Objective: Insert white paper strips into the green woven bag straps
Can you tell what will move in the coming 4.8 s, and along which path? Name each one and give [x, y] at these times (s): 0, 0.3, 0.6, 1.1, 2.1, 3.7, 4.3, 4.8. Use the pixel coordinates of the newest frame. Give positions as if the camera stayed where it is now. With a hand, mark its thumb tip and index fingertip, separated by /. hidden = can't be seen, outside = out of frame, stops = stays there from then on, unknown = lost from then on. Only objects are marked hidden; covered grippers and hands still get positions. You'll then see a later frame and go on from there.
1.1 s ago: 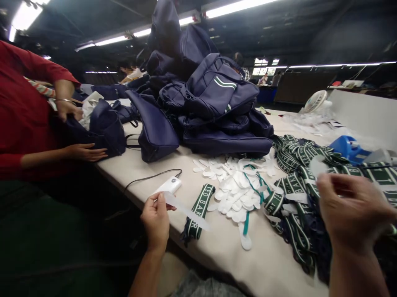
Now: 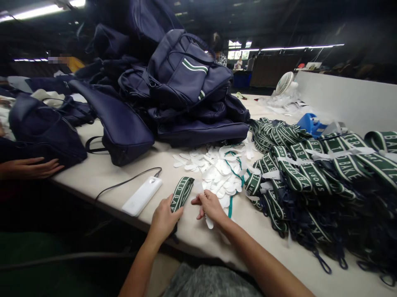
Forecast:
green woven strap with white lettering: [180, 198] [180, 204] [182, 206] [189, 213] [185, 222] [181, 220] [183, 224] [180, 228]
white paper strip: [205, 206] [196, 209] [197, 211] [202, 209] [177, 212] [170, 221] [180, 218] [176, 215]
left hand: [181, 207]/[181, 197] [185, 210]/[181, 199] [183, 213]/[175, 200] [188, 220]/[184, 206] [183, 220]/[185, 221] [180, 224]/[185, 229] [184, 224]/[187, 225] [176, 215]/[178, 214]
right hand: [197, 192]/[199, 199] [184, 200]/[186, 207] [184, 201]/[190, 214] [189, 198]/[192, 205] [180, 219]/[187, 228] [191, 223]/[193, 221] [185, 223]/[179, 227] [179, 214]/[177, 218]

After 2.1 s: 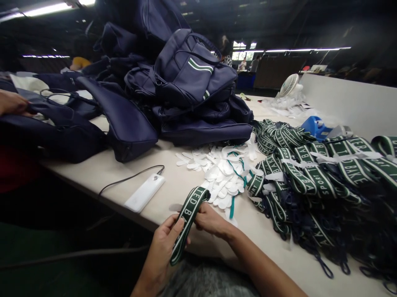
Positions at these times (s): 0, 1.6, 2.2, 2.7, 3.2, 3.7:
green woven strap with white lettering: [188, 219] [183, 217] [185, 221] [182, 225] [181, 228] [190, 194]
white paper strip: [180, 209] [173, 217] [182, 215] [178, 212] [176, 213] hidden
left hand: [186, 217]/[187, 219] [183, 221]/[186, 227] [186, 221]/[189, 222] [178, 212]/[180, 211] [172, 209]/[175, 214] [190, 213]/[194, 211]
right hand: [182, 216]/[190, 225] [193, 221]/[195, 219] [187, 220]/[181, 224] [181, 211]/[179, 215] [176, 214]/[178, 216] [178, 208]/[180, 210]

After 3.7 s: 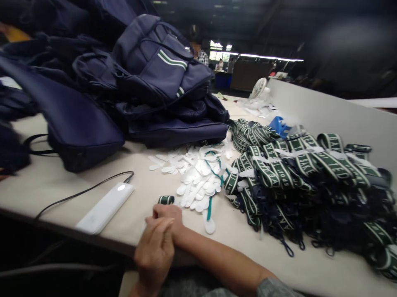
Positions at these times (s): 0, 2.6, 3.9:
green woven strap with white lettering: [166, 202] [171, 216] [162, 237]
white paper strip: hidden [162, 221] [157, 229]
left hand: [165, 225]/[169, 221] [159, 222]/[158, 223] [147, 221]/[149, 232]
right hand: [154, 218]/[157, 220] [156, 228]/[164, 229] [163, 225]/[172, 236]

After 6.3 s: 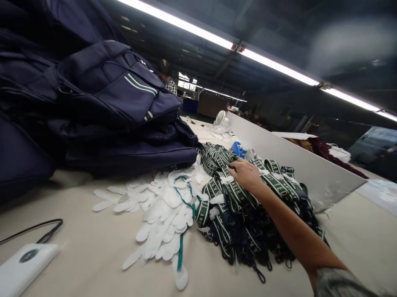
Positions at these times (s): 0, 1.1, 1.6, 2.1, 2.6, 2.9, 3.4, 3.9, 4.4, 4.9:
green woven strap with white lettering: hidden [211, 153] [265, 65] hidden hidden hidden hidden outside outside outside
right hand: [229, 168]/[230, 168] [206, 140]/[208, 141] outside unknown

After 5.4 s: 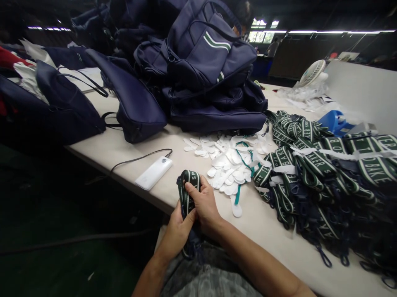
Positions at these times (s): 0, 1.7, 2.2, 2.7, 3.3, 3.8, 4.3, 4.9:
green woven strap with white lettering: [188, 202] hidden [161, 212] [195, 217] [196, 207] [184, 211] [186, 212] [199, 212]
white paper strip: hidden [194, 145] [202, 138] [182, 207] [183, 205] [195, 210] [199, 212] [184, 201]
right hand: [185, 184]/[187, 181] [189, 145]/[192, 146] [197, 139]/[196, 139] [195, 217]/[194, 227] [197, 209]/[189, 209] [203, 208]/[196, 203] [204, 211]/[197, 213] [195, 201]/[198, 211]

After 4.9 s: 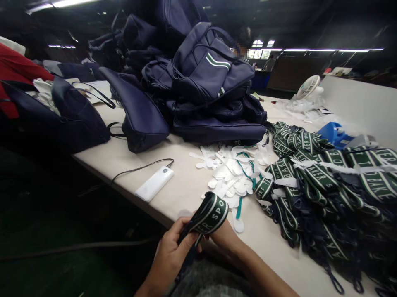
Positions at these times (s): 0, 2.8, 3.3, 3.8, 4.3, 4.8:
green woven strap with white lettering: [200, 227] hidden hidden [200, 205] [194, 225] [195, 228]

